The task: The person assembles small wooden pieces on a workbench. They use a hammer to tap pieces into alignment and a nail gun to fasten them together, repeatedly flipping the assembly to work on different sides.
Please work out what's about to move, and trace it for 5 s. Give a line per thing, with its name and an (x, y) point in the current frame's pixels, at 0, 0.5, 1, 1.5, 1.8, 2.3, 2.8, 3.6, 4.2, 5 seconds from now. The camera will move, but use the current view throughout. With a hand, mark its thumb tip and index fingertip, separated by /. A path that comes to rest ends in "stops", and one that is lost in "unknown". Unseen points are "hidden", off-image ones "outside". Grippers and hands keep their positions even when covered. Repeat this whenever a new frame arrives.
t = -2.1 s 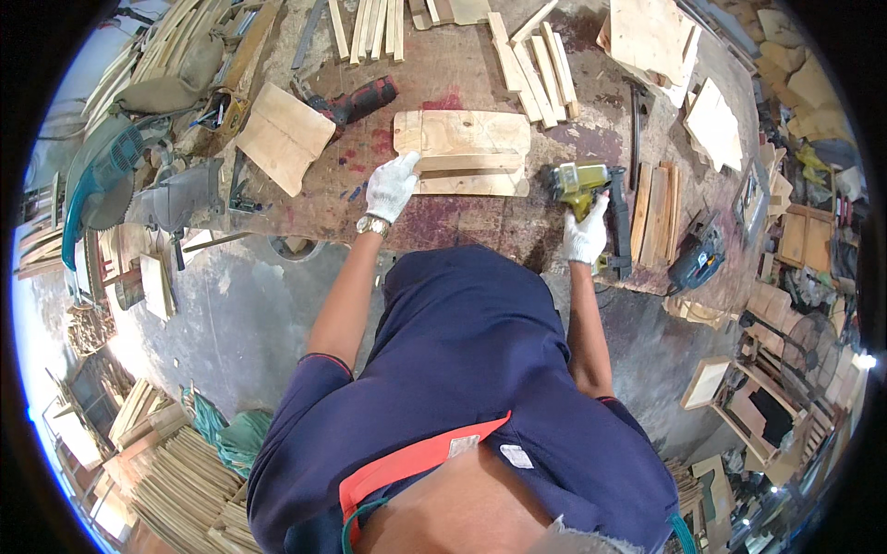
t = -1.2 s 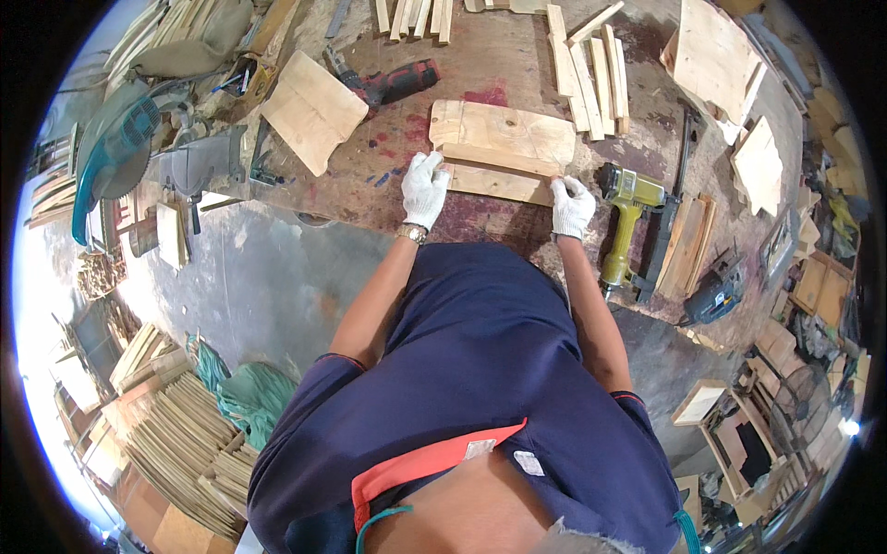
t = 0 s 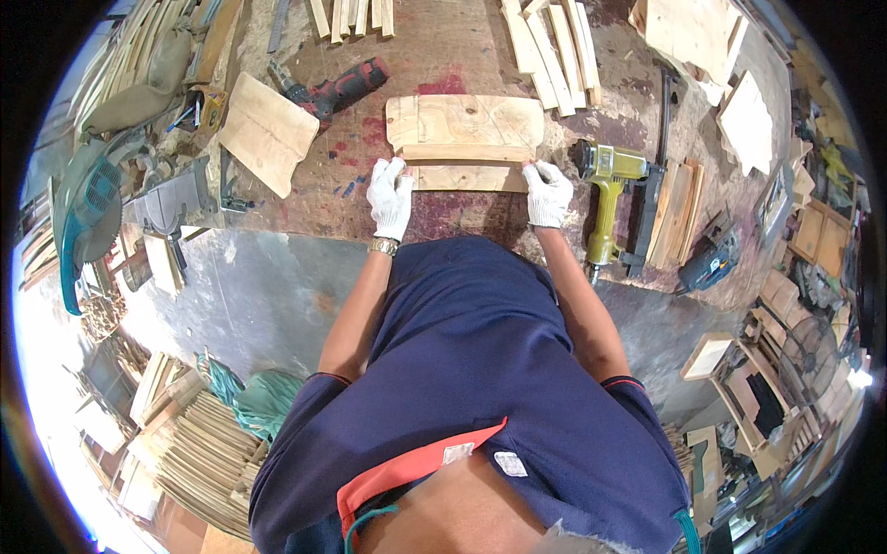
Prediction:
olive-green nail gun: (610, 198) (610, 198) (610, 198) (610, 198) (610, 198) (610, 198) (613, 185) (606, 207) (582, 196) (506, 186)
pale wooden strip: (466, 152) (465, 152) (467, 152) (466, 151) (466, 151) (468, 149) (466, 151) (469, 150) (468, 149) (434, 146)
left hand: (410, 174)/(402, 166) (411, 173)/(402, 165) (413, 173)/(405, 164) (392, 166)/(388, 163) (403, 155)/(390, 154) (422, 148)/(405, 153) (424, 148)/(406, 153) (433, 144)/(410, 150) (434, 143)/(408, 149) (420, 142)/(403, 147)
right hand: (524, 166)/(530, 166) (523, 164)/(529, 163) (525, 165)/(532, 163) (532, 167)/(535, 161) (529, 170)/(536, 162) (529, 169)/(534, 163) (592, 186)/(636, 178) (593, 208)/(600, 200) (563, 197)/(569, 199) (495, 198)/(495, 176)

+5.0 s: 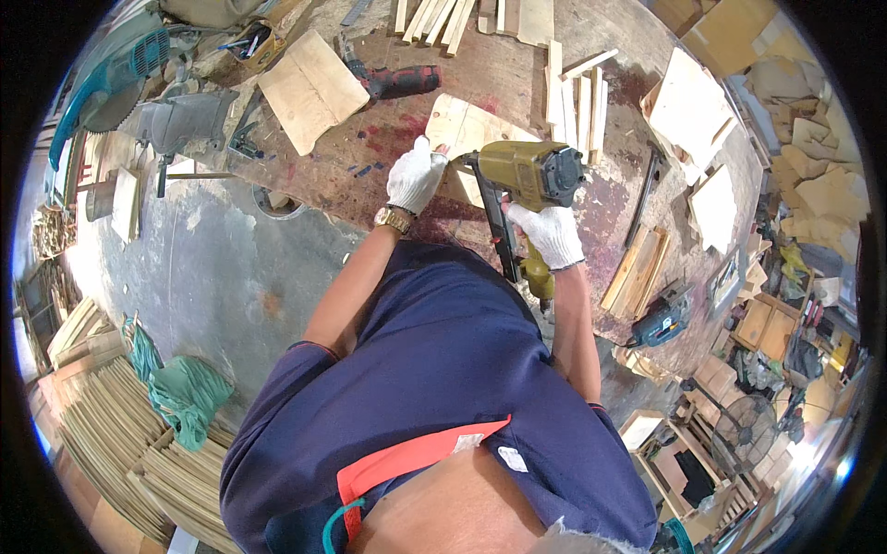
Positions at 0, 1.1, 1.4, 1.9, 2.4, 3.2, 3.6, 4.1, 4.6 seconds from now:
olive-green nail gun: (521, 198) (578, 239) stops
pale wooden strip: (457, 157) (476, 171) stops
pale wooden strip: (401, 15) (401, 15) (401, 15) (401, 15) (401, 3) (464, 189) stops
left hand: (444, 151)/(425, 152) (413, 152)/(402, 145) (416, 149)/(407, 145) (402, 28)/(389, 26) (374, 45)/(378, 38) (406, 180)/(406, 174) (403, 185)/(398, 183) stops
right hand: (506, 209)/(508, 192) (559, 244)/(593, 224) (559, 171)/(580, 152) (474, 228)/(475, 220) (540, 229)/(539, 247) (513, 213)/(513, 212) (514, 217)/(523, 205) stops

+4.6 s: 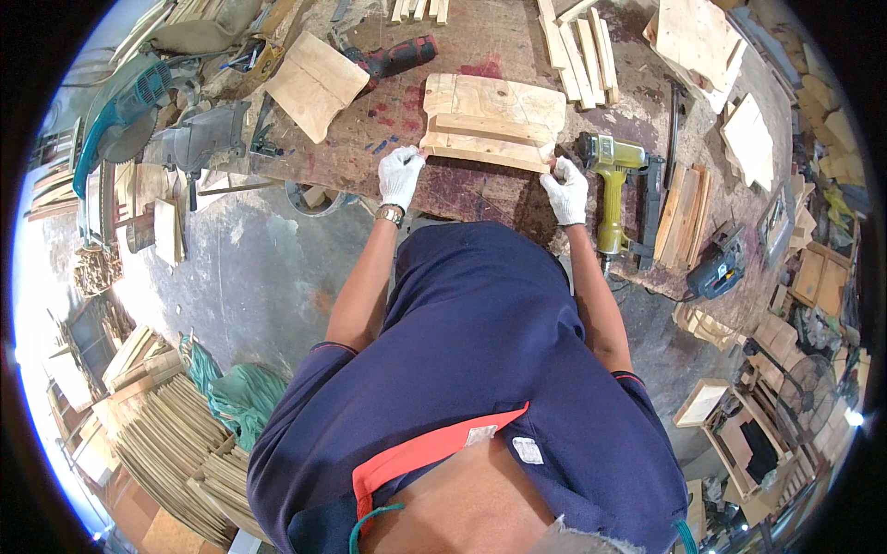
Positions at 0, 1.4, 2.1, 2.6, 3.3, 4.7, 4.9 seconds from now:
olive-green nail gun: (618, 188) (618, 188) (618, 188) (618, 188) (627, 199) (556, 182) (536, 178)
pale wooden strip: (484, 151) (484, 151) (484, 150) (486, 148) (492, 154) (474, 141) (466, 136)
left hand: (423, 154)/(419, 155) (424, 154)/(419, 154) (430, 144)/(414, 152) (448, 143)/(437, 143) (455, 152)/(430, 157) (451, 139)/(429, 131) (449, 136)/(429, 128)
right hand: (543, 176)/(549, 163) (544, 174)/(549, 161) (542, 167)/(553, 165) (543, 166)/(553, 164) (610, 201)/(628, 186) (543, 196)/(540, 180) (528, 192)/(525, 170)

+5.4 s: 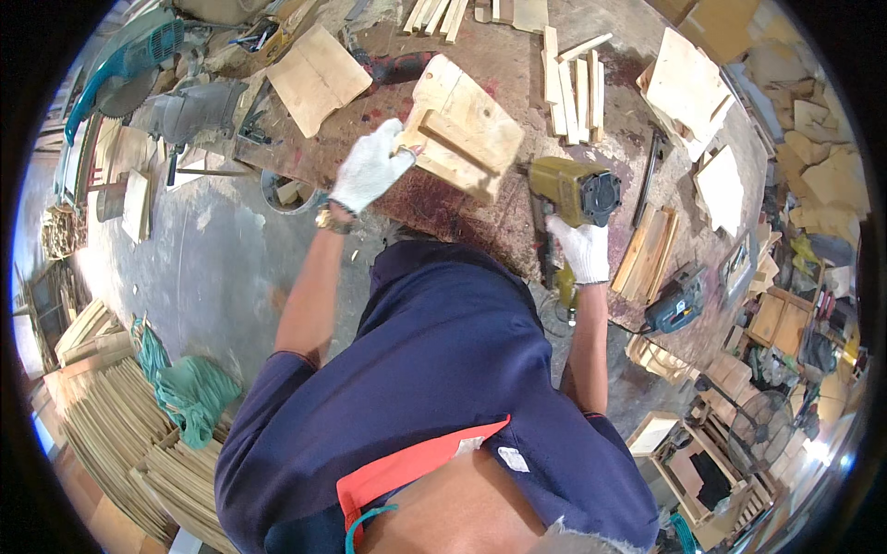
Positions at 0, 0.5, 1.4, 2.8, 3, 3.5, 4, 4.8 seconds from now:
notched wooden panel: (462, 129) (519, 167) (459, 147) (435, 141) stops
pale wooden strip: (462, 141) (533, 149) (463, 136) (436, 134) stops
pale wooden strip: (446, 166) (554, 132) (479, 113) (444, 106) stops
brown wooden slat: (633, 249) (633, 249) (641, 193) (429, 179) stops
left hand: (417, 147)/(401, 137) (521, 139)/(536, 120) (478, 103)/(471, 84) (371, 177)/(371, 177) (372, 176)/(370, 178) (366, 169)/(369, 173) (382, 161)/(365, 164) (385, 160)/(372, 159)
right hand: (551, 219)/(558, 202) (556, 225)/(584, 202) (615, 235)/(615, 232) (483, 199)/(493, 184) (483, 199)/(493, 184) (485, 197)/(494, 179) (489, 191)/(497, 183) (489, 190)/(495, 186)

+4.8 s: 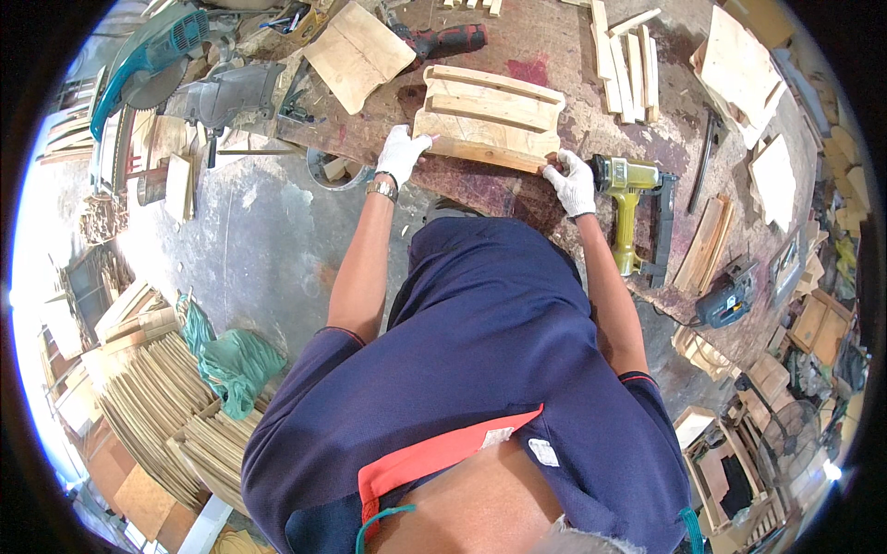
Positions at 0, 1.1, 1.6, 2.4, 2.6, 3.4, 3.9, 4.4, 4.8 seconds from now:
olive-green nail gun: (631, 208) (631, 208) (631, 208) (636, 202) (642, 212) (575, 191) (537, 172) (554, 182) (535, 171)
brown wooden slat: (482, 152) (483, 152) (483, 152) (487, 154) (489, 154) (479, 151) (462, 142) (477, 147) (462, 142)
right hand: (543, 168)/(549, 163) (545, 180)/(556, 155) (547, 178)/(555, 157) (615, 213)/(657, 193) (620, 220)/(634, 212) (577, 210)/(572, 191) (543, 194)/(535, 167) (558, 202)/(553, 170) (540, 198)/(535, 169)

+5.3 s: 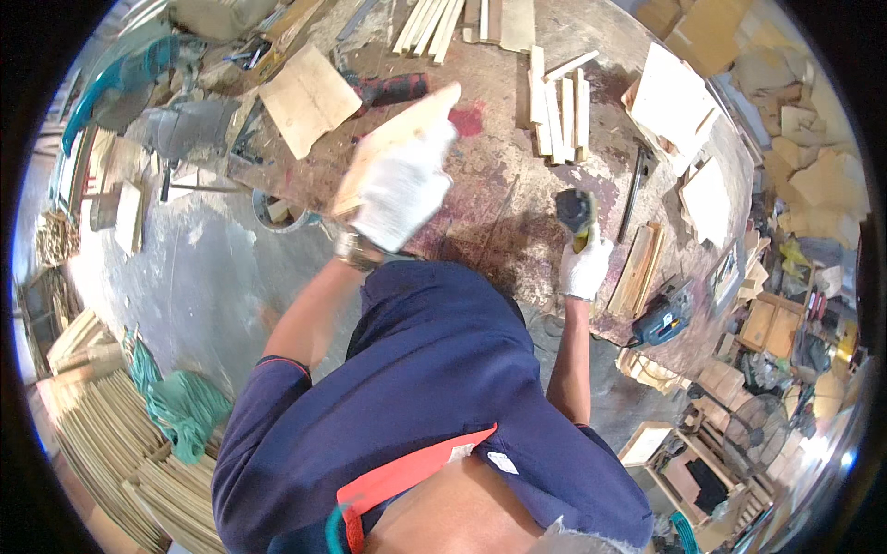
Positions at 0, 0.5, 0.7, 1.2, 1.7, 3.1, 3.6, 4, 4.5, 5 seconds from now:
notched wooden panel: (392, 145) (410, 173) (418, 177) (432, 171) (472, 164) stops
dark metal hammer: (632, 193) (632, 193) (632, 193) (637, 184) (517, 222) (489, 210) (463, 221) (448, 222) (562, 192) (519, 192)
left hand: (435, 170)/(447, 138) (498, 205)/(499, 177) (441, 184)/(430, 159) (389, 188)/(364, 175) (424, 179)/(399, 155) (429, 180)/(400, 150) (430, 177)/(400, 148) (430, 178)/(400, 149) (425, 180)/(419, 150) (423, 180)/(418, 151)
right hand: (570, 245)/(591, 221) (592, 238)/(598, 236) (622, 222)/(633, 223) (617, 208)/(614, 212) (518, 234)/(520, 229) (485, 227)/(497, 218) (467, 223)/(475, 227) (454, 232)/(467, 232) (545, 201)/(537, 208) (512, 205)/(519, 217)

